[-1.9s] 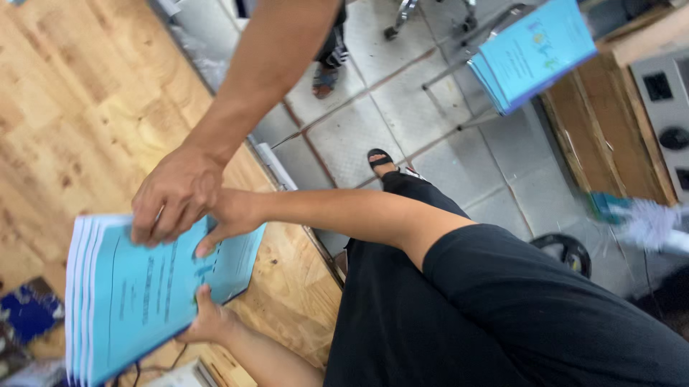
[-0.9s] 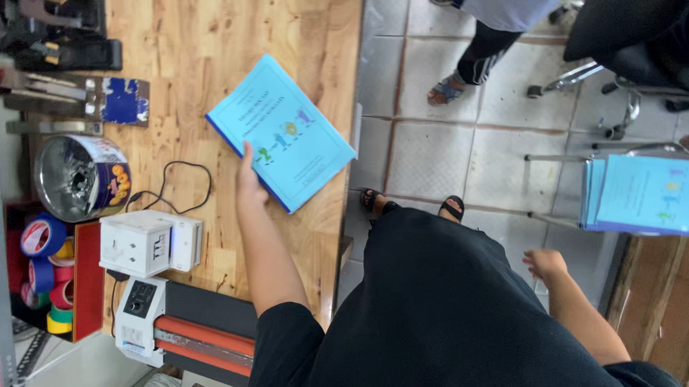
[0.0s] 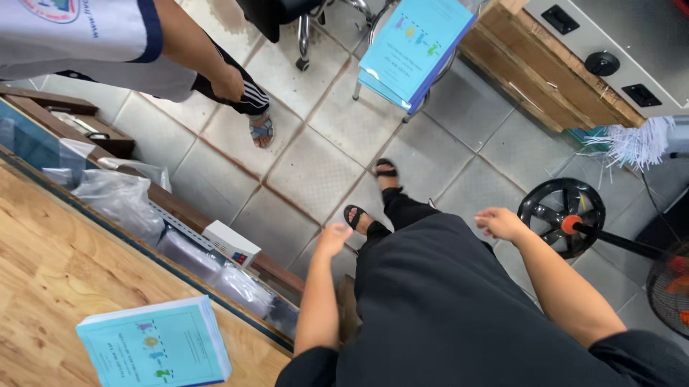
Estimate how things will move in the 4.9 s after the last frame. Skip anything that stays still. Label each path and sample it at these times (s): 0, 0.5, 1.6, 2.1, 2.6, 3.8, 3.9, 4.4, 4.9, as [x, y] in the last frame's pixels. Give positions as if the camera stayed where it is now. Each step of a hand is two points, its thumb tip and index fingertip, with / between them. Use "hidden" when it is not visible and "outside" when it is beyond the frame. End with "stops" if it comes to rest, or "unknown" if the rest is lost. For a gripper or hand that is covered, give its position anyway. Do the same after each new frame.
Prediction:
stack of light blue booklets: [416, 47] [416, 47] [369, 76] [367, 82] [368, 79] [396, 60] [395, 59] [395, 69] [395, 69]
left hand: [354, 226]/[346, 226] [365, 197]/[363, 202] [359, 140]/[353, 139] [368, 135]/[362, 133] [413, 140]/[405, 144] [419, 93]/[420, 66] [421, 95]/[421, 67] [423, 100]/[421, 73] [409, 100]/[399, 79]
right hand: [476, 215]/[475, 214] [519, 163]/[518, 168] [408, 60]/[408, 53] unknown

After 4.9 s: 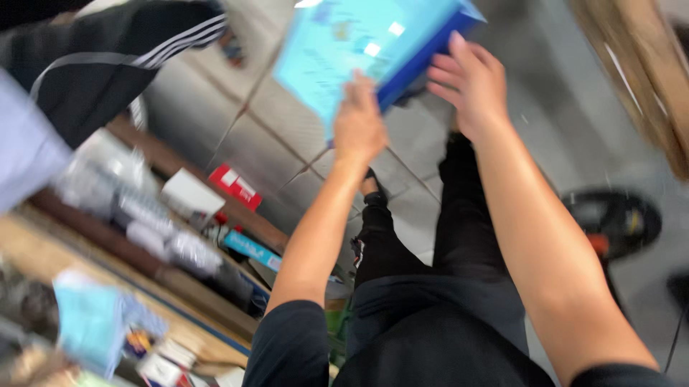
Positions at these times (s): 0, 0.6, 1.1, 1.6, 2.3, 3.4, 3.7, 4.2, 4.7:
stack of light blue booklets: [368, 48] [373, 79] [436, 171] outside outside [510, 79] [490, 87] outside outside
left hand: [375, 112]/[363, 75] [384, 158]/[369, 130] [389, 206]/[404, 193] [524, 385]/[529, 341] outside [474, 148]/[432, 131] [454, 147]/[420, 134] [658, 253]/[663, 220] outside
right hand: [459, 39]/[453, 44] [425, 87]/[441, 58] [479, 201]/[497, 175] outside outside [612, 75]/[653, 9] [581, 79]/[628, 8] outside outside

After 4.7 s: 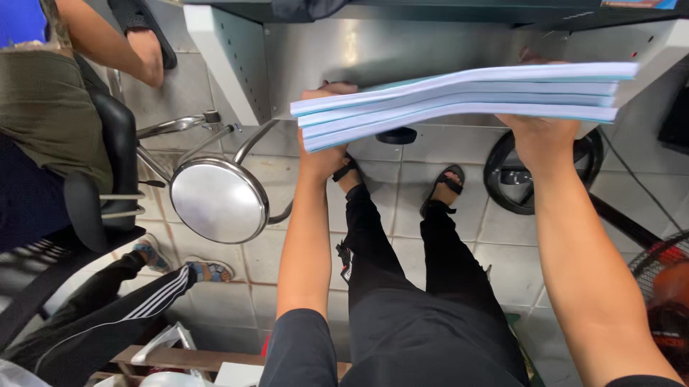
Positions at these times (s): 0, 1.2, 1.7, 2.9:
stack of light blue booklets: [461, 102] [437, 87] [399, 139] [420, 119]
left hand: [356, 119]/[341, 103] [350, 110]/[334, 92] [353, 173]/[341, 161] [380, 176]/[369, 159]
right hand: [491, 102]/[521, 74] [479, 91]/[485, 84] [449, 144]/[453, 127] [420, 176]/[417, 165]

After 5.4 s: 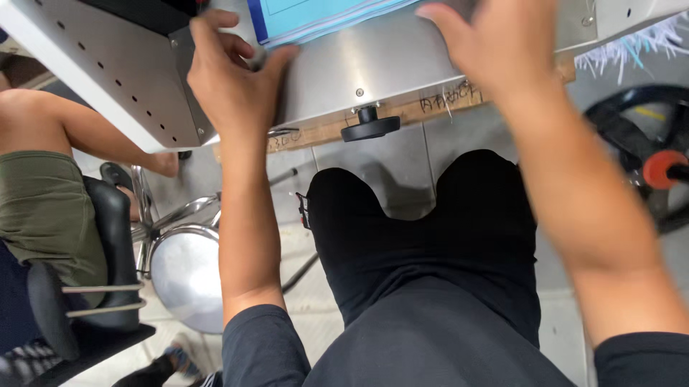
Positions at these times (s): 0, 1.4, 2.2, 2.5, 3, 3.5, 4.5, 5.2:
stack of light blue booklets: [328, 15] outside outside outside outside outside outside outside
black paper cutter knob: [370, 128] [339, 127] [341, 127] [341, 128] [340, 134] [340, 129] stops
left hand: [293, 51]/[237, 31] [286, 25]/outside [282, 1]/outside outside outside outside outside outside
right hand: [439, 18]/[469, 12] [411, 131]/[391, 123] [391, 144]/[384, 112] [384, 152]/[383, 113] [374, 166]/[380, 118] [378, 160]/[394, 111] [376, 170]/[395, 117] [375, 168]/[382, 117]

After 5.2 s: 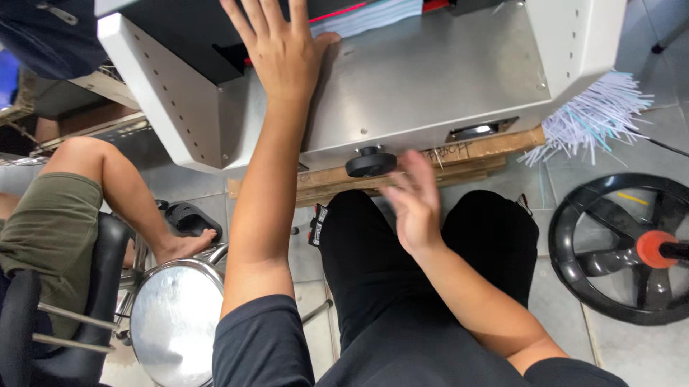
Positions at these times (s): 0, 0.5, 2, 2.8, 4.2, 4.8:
left hand: [334, 38]/outside [332, 39]/outside [302, 44]/outside [293, 38]/outside [289, 31]/outside [292, 32]/outside
right hand: [397, 198]/[406, 159] [385, 199]/[397, 159] [413, 24]/[433, 17] [403, 156]/[412, 168] [403, 149]/[379, 164] [405, 151]/[389, 165]

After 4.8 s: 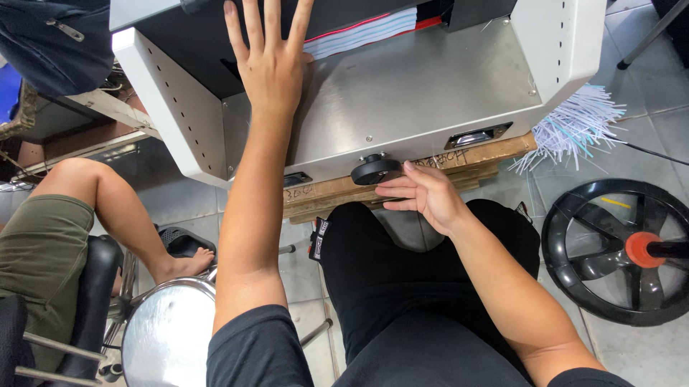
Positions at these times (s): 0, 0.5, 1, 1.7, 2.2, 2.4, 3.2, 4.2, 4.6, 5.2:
stack of light blue booklets: [360, 33] [362, 33] [351, 46] [351, 46] [351, 46] [351, 46] [351, 46] hidden hidden hidden
left hand: [299, 50]/outside [303, 47]/outside [243, 195]/[198, 192] [282, 181]/[210, 179] [281, 185]/[214, 182] [280, 185]/[213, 183] stops
right hand: [410, 160]/[393, 175] [409, 162]/[390, 174] [526, 159]/[583, 132] [478, 139]/[553, 107] [478, 139]/[542, 106] stops

